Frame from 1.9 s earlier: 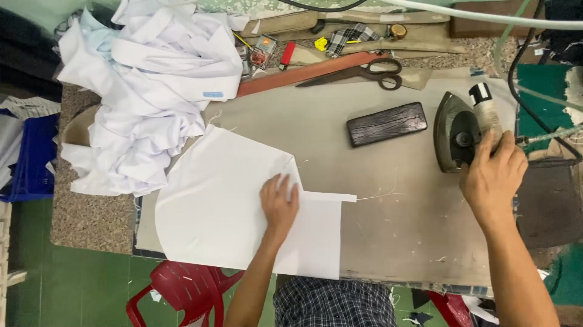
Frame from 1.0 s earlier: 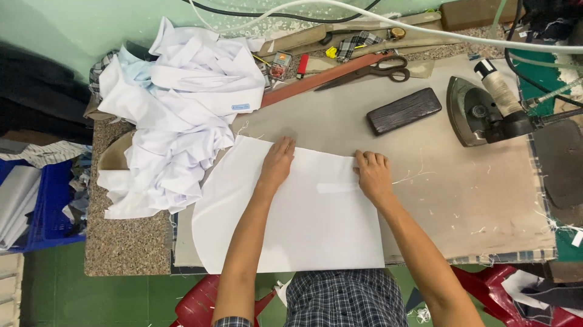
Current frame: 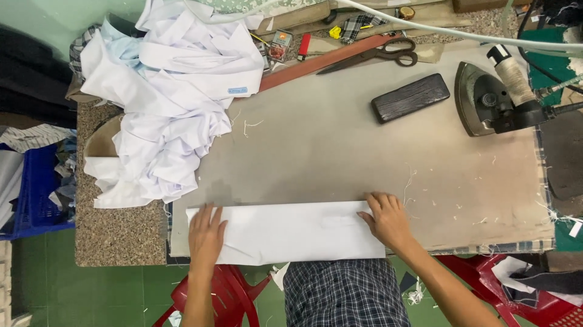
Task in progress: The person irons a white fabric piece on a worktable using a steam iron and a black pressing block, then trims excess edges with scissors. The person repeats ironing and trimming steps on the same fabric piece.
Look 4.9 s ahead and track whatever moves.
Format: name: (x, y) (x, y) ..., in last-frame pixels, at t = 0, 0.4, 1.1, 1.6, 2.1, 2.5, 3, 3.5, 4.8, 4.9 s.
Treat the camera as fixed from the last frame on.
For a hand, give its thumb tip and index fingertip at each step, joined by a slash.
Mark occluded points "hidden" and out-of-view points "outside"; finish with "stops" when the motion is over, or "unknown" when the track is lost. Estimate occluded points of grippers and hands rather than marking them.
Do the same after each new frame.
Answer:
white fabric sleeve piece: (290, 233) (321, 215) (330, 179) (330, 179) (327, 184) (326, 193) (331, 196) (325, 171) stops
left hand: (225, 220)/(219, 207) (244, 173)/(241, 174) (188, 262)/(184, 249) (235, 232)/(228, 213) (309, 222)/(296, 198) (308, 253)/(294, 228) (257, 160)/(253, 151) (301, 190)/(290, 169) (282, 235)/(271, 221) (278, 235)/(267, 220)
right hand: (360, 212)/(366, 194) (401, 187)/(408, 183) (456, 286)/(434, 277) (393, 186)/(400, 142) (394, 212)/(398, 186) (396, 241)/(399, 212) (396, 166)/(402, 153) (369, 225)/(372, 202) (394, 235)/(398, 214) (394, 237)/(399, 212)

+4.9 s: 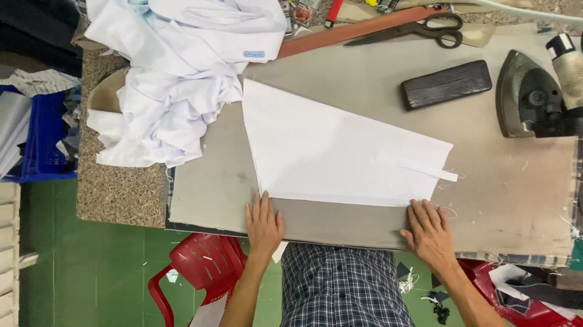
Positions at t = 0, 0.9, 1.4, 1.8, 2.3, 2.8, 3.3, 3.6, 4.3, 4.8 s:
left hand: (280, 213)/(270, 196) (314, 163)/(303, 138) (312, 173)/(301, 147) (320, 155)/(321, 133) (350, 169)/(356, 146) (239, 128)/(227, 113) (295, 159)/(280, 138) (292, 153)/(276, 130) (309, 161)/(296, 135) (342, 164)/(345, 141)
right hand: (400, 231)/(409, 206) (349, 176)/(352, 152) (349, 180)/(350, 155) (354, 163)/(355, 145) (372, 165)/(378, 144) (372, 165)/(377, 148) (383, 173)/(390, 152) (380, 177)/(388, 155) (381, 176)/(389, 154) (361, 165)/(363, 148)

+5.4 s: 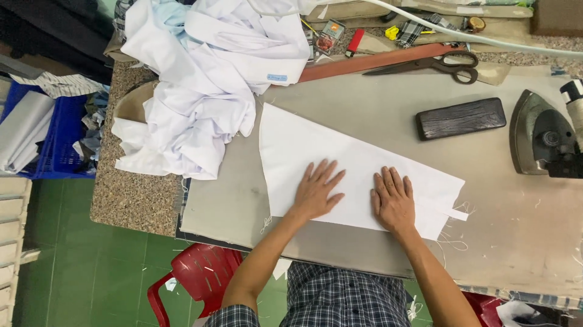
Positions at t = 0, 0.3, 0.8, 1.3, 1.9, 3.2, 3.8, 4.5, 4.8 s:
steam iron: (548, 136) (548, 136) (548, 136) (548, 136) (548, 136) (548, 136) (543, 137) (541, 136) (524, 148)
black pressing block: (460, 118) (460, 118) (460, 118) (460, 118) (460, 118) (460, 118) (444, 162) (391, 195) (422, 214)
left hand: (344, 196)/(345, 172) (254, 155)/(244, 143) (313, 179)/(303, 156) (313, 172)/(301, 150) (313, 185)/(299, 173) (345, 146)/(331, 127) (437, 182)/(436, 156) (391, 215)/(383, 192) (425, 240)/(420, 207)
right hand: (374, 191)/(376, 174) (374, 191)/(376, 174) (433, 184)/(441, 169) (398, 198)/(404, 181) (381, 195)/(386, 178) (509, 221)/(529, 208) outside (563, 106)/(577, 116) (535, 123)/(555, 128)

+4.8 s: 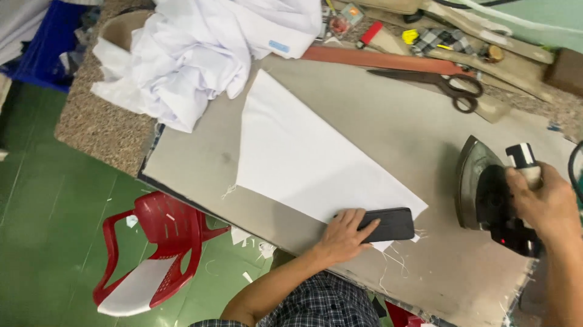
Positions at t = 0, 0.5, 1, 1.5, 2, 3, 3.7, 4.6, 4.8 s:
steam iron: (494, 193) (371, 169) (316, 161) (299, 104) (300, 88) (430, 145) (432, 150) (299, 99) (297, 92)
black pressing block: (378, 225) (370, 225) (370, 225) (370, 225) (370, 225) (370, 225) (328, 203) (328, 150) (324, 139)
left hand: (372, 249)/(379, 218) (294, 182)/(289, 164) (267, 104)/(268, 86) (226, 67)/(225, 67) (307, 188)/(307, 180) (307, 211)/(290, 188) (322, 220)/(328, 197) (340, 165)/(351, 145) (335, 156)/(347, 137)
right hand: (511, 173)/(527, 184) (357, 164)/(368, 143) (281, 162)/(288, 140) (260, 83)/(274, 70) (252, 68)/(271, 59) (432, 167)/(455, 138) (424, 130)/(433, 135) (259, 83)/(278, 77) (255, 75)/(274, 67)

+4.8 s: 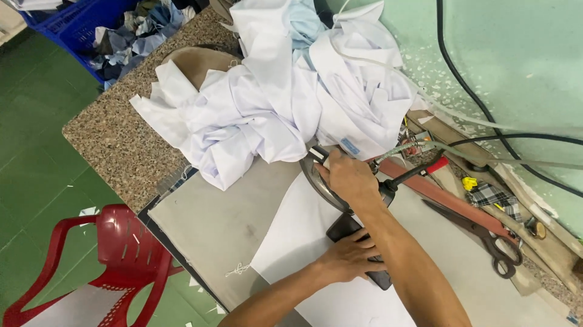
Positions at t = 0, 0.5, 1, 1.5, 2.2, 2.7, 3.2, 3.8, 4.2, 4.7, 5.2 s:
steam iron: (339, 182) (337, 174) (336, 173) (414, 240) (446, 276) (365, 238) (383, 269) (407, 314) outside outside outside
black pressing block: (361, 252) (361, 252) (349, 277) (338, 232) (323, 168) (320, 168) (317, 178) stops
left hand: (368, 275)/(390, 266) (373, 277)/(385, 265) (350, 286)/(370, 279) (341, 251)/(352, 233) (327, 174)/(329, 161) (315, 171)/(323, 158) (362, 305)/(358, 304) outside outside outside outside
right hand: (317, 166)/(338, 165) (314, 158)/(336, 158) (312, 158)/(333, 155) (404, 227)/(423, 227) (444, 262)/(459, 259) (348, 224)/(361, 223) (367, 250)/(381, 254) (390, 297)/(405, 297) (405, 321)/(421, 322) outside outside

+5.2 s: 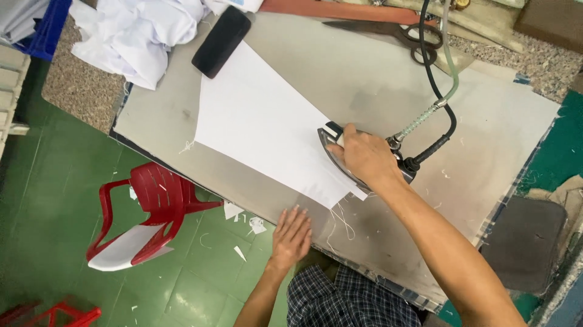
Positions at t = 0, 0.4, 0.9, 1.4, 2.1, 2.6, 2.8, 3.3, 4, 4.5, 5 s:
steam iron: (355, 159) (353, 149) (356, 150) (357, 152) (356, 151) (405, 147) (432, 129) (429, 127) (408, 124) (220, 89) (191, 96)
black pressing block: (221, 42) (221, 42) (226, 42) (269, 91) (268, 91) (322, 131) (377, 181) (382, 183) (244, 58) (222, 34) (231, 39)
left hand: (311, 229)/(312, 219) (236, 94)/(218, 71) (234, 58)/(226, 34) (265, 107)/(278, 89) (271, 110)/(282, 87) (315, 147)/(341, 129) (373, 200)/(399, 186) (372, 199)/(405, 189) (246, 74)/(250, 44) (200, 10)/(225, 20) (217, 28)/(243, 36)
right hand: (333, 147)/(352, 146) (328, 152)/(348, 146) (333, 152)/(352, 147) (339, 154)/(352, 143) (339, 156)/(355, 143) (394, 140)/(416, 132) (424, 122)/(451, 103) (446, 154)/(457, 137) (401, 111)/(417, 95) (206, 82)/(222, 65) (177, 80)/(195, 90)

